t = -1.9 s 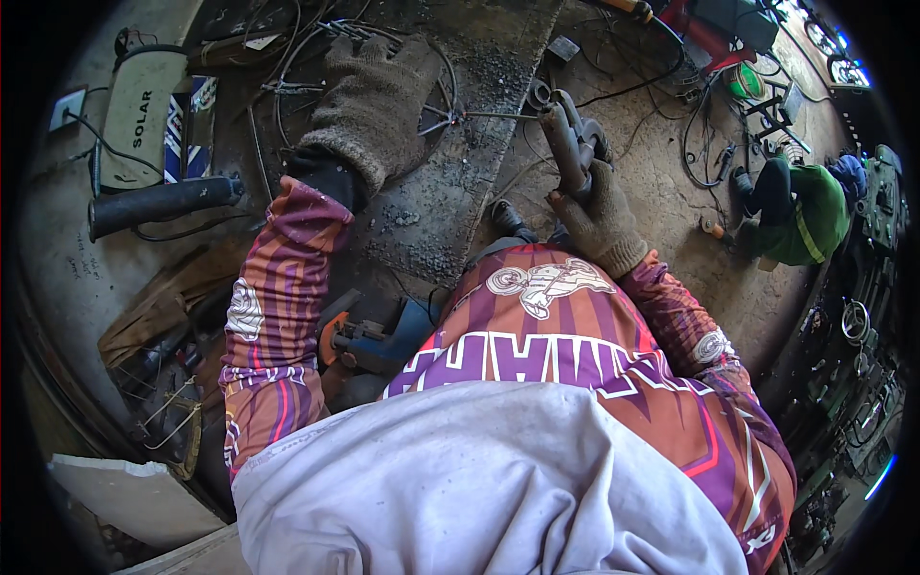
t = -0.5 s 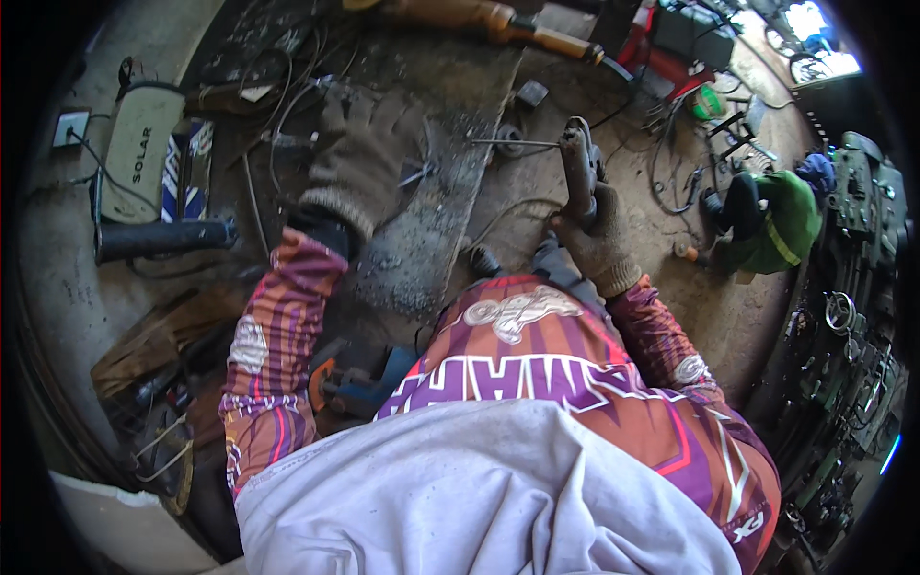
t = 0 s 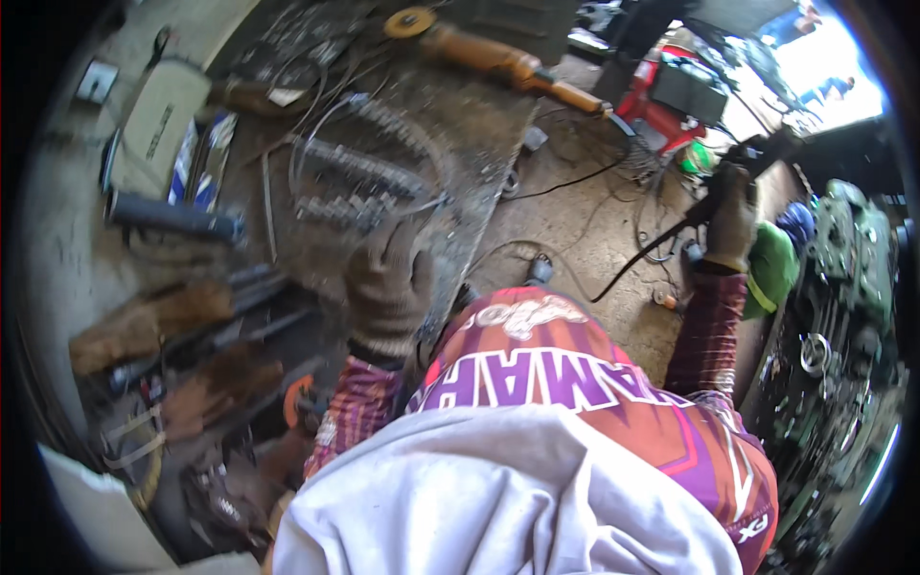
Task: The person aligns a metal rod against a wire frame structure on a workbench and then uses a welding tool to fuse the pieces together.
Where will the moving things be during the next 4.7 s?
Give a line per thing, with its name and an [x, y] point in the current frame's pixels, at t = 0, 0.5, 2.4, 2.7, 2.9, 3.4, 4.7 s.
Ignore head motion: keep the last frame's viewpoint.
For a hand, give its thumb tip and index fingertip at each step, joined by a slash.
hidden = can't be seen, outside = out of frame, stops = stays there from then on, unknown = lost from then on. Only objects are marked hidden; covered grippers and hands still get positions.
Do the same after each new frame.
welding electrode holder: [739, 170] [720, 153] [715, 162] [741, 124] [775, 94] outside outside
left hand: [422, 254]/[406, 223] [300, 207]/[289, 202] [313, 173]/[301, 158] [310, 180]/[290, 159] [316, 178]/[292, 156] [292, 252]/[258, 247] [393, 352]/[369, 357]
right hand: [734, 168]/[727, 163] [738, 146]/[723, 137] [724, 159]/[713, 153] [722, 126]/[714, 123] [749, 84]/[733, 78] outside outside

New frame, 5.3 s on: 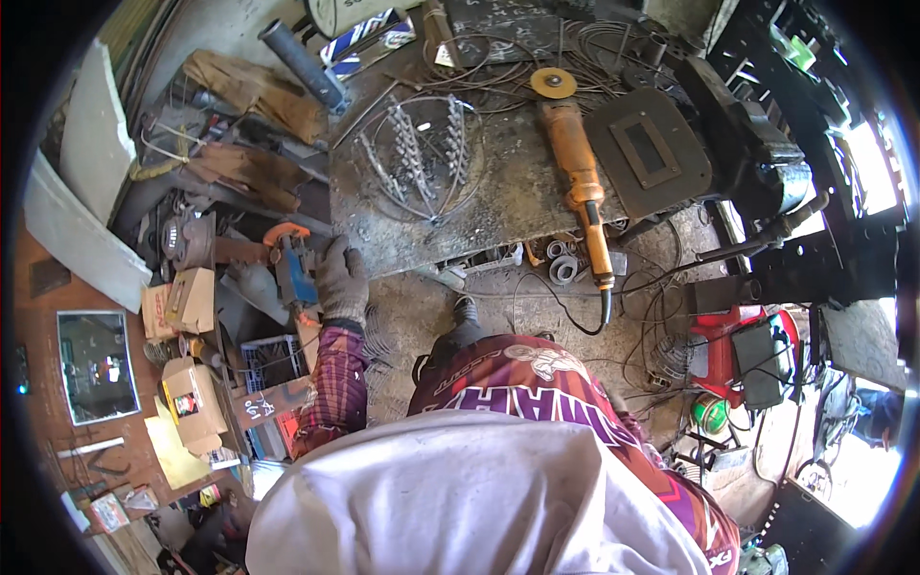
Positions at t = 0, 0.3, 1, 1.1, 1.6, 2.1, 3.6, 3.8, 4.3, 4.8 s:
left hand: [353, 252]/[342, 238] [340, 237]/[330, 226] [431, 127]/[448, 117] [433, 129]/[452, 120] [428, 134]/[443, 128] [424, 134]/[442, 131] [437, 262]/[445, 261] [435, 260]/[449, 252] [416, 257]/[428, 243] [423, 265]/[432, 248]
right hand: [619, 362]/[615, 364] [601, 384]/[605, 376] [565, 412]/[569, 413] [557, 416]/[560, 417] [546, 400]/[544, 407] [548, 393]/[542, 401] [434, 267]/[437, 243] [455, 256]/[460, 233] [519, 229]/[525, 220] [531, 225]/[538, 216]

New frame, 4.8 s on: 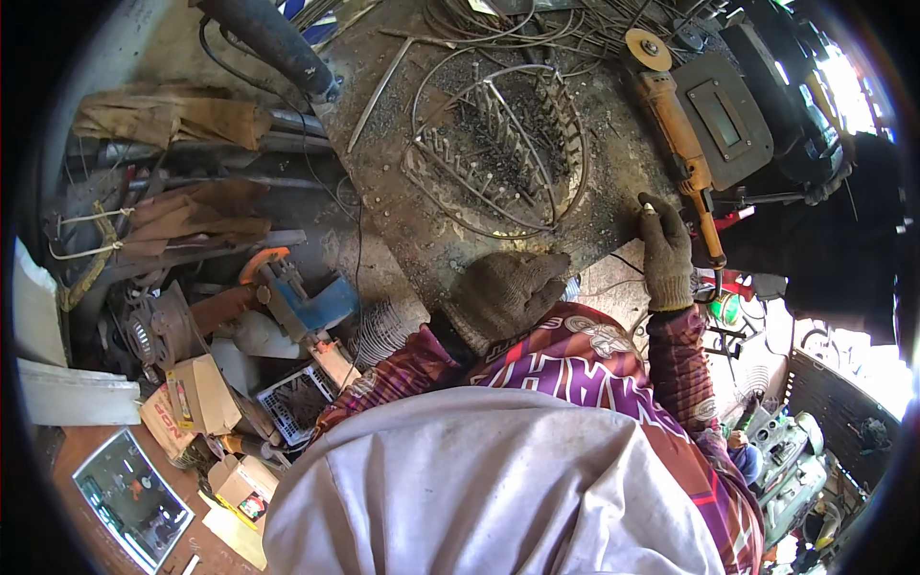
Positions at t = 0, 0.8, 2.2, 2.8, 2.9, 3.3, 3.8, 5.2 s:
left hand: [560, 290]/[563, 266] [533, 277]/[533, 263] [506, 235]/[480, 211] [512, 331]/[504, 302] [511, 384]/[496, 360] [496, 436]/[485, 427] [547, 421]/[539, 409] [565, 428]/[560, 421]
right hand: [645, 213]/[642, 198] [622, 247]/[620, 233] [610, 389]/[604, 389] [621, 398]/[618, 396] [631, 396]/[627, 395] [647, 384]/[641, 381] [650, 377]/[643, 374] [660, 389]/[655, 385]

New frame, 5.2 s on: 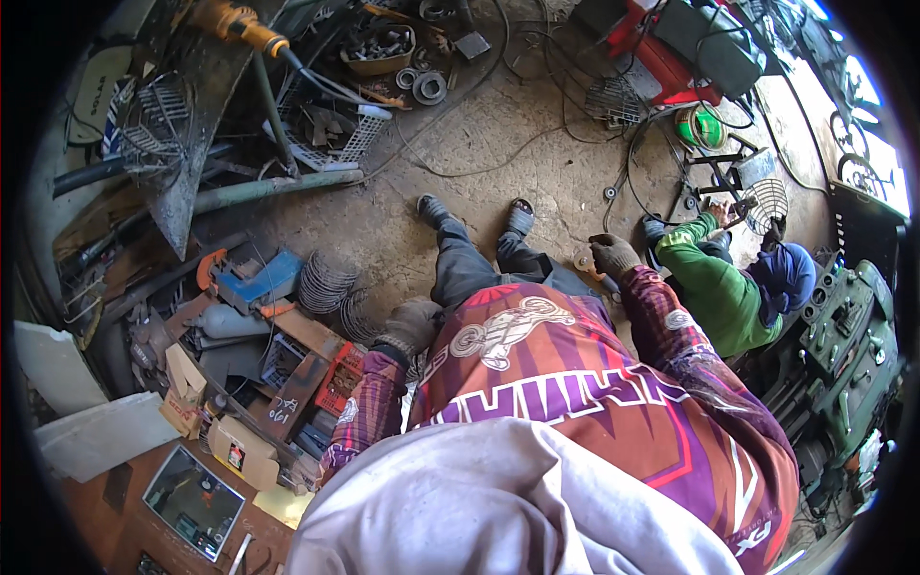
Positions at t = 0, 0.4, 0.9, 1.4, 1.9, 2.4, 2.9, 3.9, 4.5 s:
left hand: [440, 320]/[437, 314] [433, 325]/[435, 320] [384, 313]/[384, 303] [370, 307]/[371, 300] [216, 176]/[211, 160] [191, 144]/[179, 145] [169, 162]/[157, 165] [165, 171]/[153, 173] [170, 168]/[158, 168]
right hand: [590, 243]/[588, 240] [593, 256]/[591, 252] [554, 234]/[553, 233] [535, 219]/[533, 214] [508, 204]/[510, 199] [498, 206]/[511, 191] [505, 203]/[514, 193] [507, 210]/[515, 203] [503, 212]/[510, 204]

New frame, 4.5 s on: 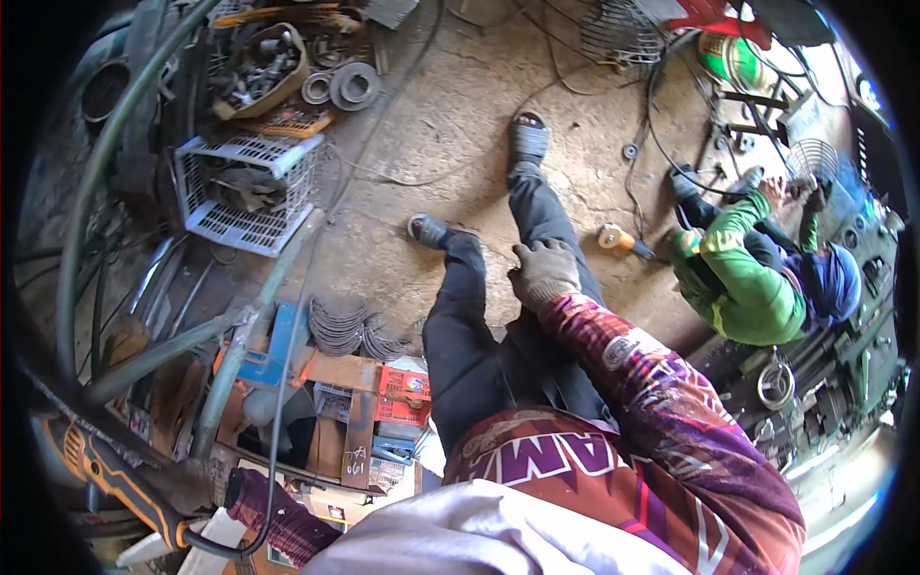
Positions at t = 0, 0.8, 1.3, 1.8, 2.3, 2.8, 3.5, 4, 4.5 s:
left hand: [154, 447]/[145, 449] [168, 451]/[156, 456] [146, 435]/[147, 432] [306, 424]/[293, 414] [492, 395]/[490, 392] [472, 403]/[475, 393] [411, 396]/[409, 391] [401, 400]/[406, 395] [354, 390]/[357, 381]
right hand: [516, 273]/[520, 250] [516, 268]/[522, 244] [522, 257]/[530, 244] [589, 244]/[593, 224] [568, 243]/[568, 234] [455, 222]/[450, 202] [328, 334]/[335, 307] [234, 483]/[221, 481] [188, 458]/[176, 442]

